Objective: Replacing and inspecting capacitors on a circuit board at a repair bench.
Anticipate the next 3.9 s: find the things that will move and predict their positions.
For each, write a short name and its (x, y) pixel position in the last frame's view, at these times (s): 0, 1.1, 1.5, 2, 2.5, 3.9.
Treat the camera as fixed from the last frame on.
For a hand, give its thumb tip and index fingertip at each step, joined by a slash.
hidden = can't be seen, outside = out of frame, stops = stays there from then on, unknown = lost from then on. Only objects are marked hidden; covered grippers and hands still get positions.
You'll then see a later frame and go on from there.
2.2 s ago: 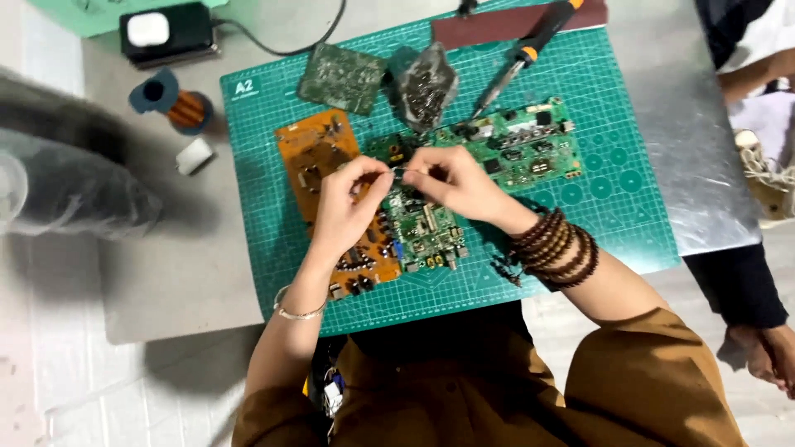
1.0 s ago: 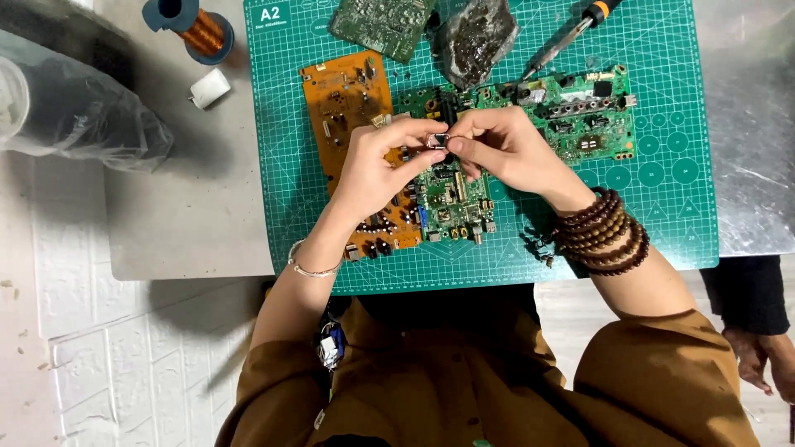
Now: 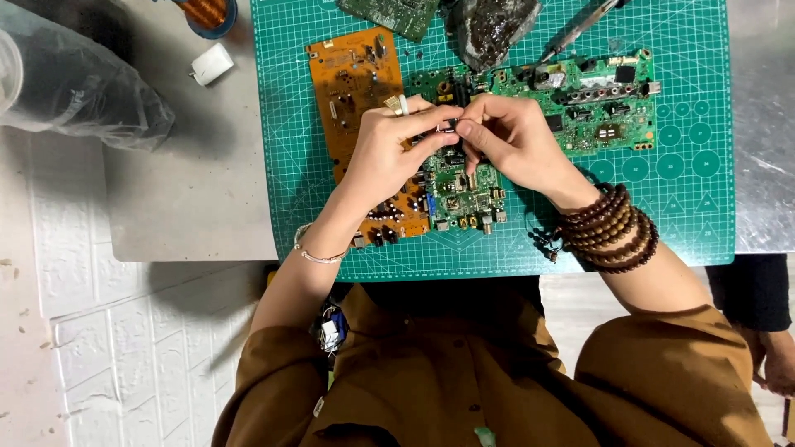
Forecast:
left hand: (452, 134)/(461, 112) (439, 114)/(449, 122) (443, 114)/(444, 127) (441, 126)/(440, 132) (437, 125)/(440, 126) (439, 129)/(441, 125)
right hand: (459, 124)/(458, 144) (461, 122)/(455, 141) (460, 119)/(461, 138) (462, 133)/(454, 139) (469, 132)/(474, 145) (462, 138)/(475, 144)

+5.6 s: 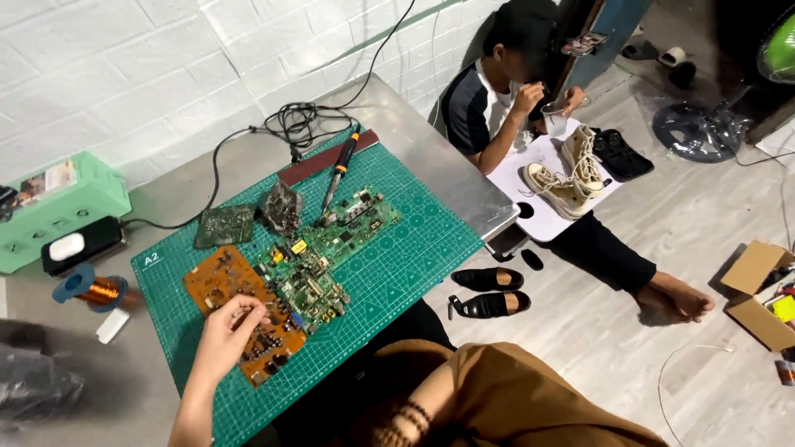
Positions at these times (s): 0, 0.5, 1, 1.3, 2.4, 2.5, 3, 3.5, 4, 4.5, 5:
small black capacitor with wire leads: (267, 304) (264, 305) (279, 310) (301, 312) (287, 306) (287, 306) (285, 306) (283, 308) (283, 307) (286, 293) (274, 243)
left hand: (262, 309)/(267, 311) (258, 308)/(263, 309) (271, 317)/(276, 313) (296, 318)/(300, 316) (282, 310)/(284, 308) (280, 310)/(283, 308) (281, 313)/(282, 312) (280, 311)/(281, 311) (278, 313)/(282, 313) (281, 299)/(285, 297) (268, 247)/(269, 248)

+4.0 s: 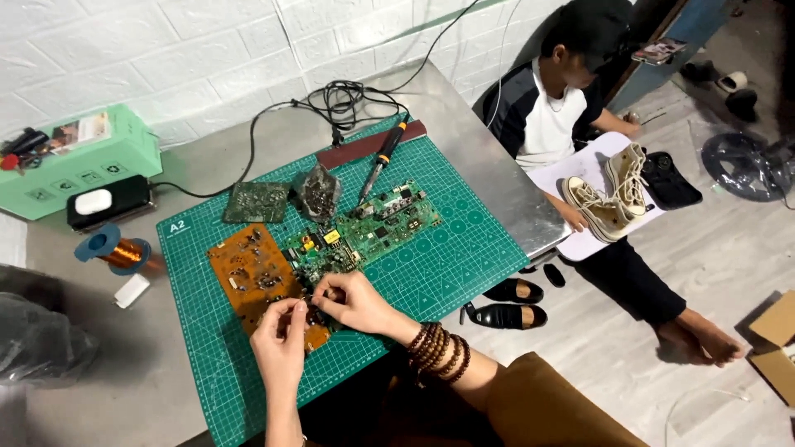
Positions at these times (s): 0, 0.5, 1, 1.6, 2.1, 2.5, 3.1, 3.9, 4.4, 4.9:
small black capacitor with wire leads: (308, 299) (313, 285) (307, 231) (306, 232) (305, 230) (309, 233) (312, 230) (313, 242) stops
left hand: (302, 305)/(305, 305) (306, 291)/(310, 289) (300, 235)/(302, 236) (298, 235)/(301, 235) (301, 240)/(303, 235) (303, 236)/(305, 235) (310, 239)/(313, 238) (323, 249)/(314, 232) stops
right hand: (315, 298)/(317, 305) (322, 288)/(320, 293) (314, 232)/(312, 233) (314, 231)/(313, 237) (316, 230)/(316, 235) (317, 233)/(316, 235) (318, 230)/(316, 232) (313, 237)/(316, 243) (312, 242)/(314, 248) (310, 243)/(311, 251)

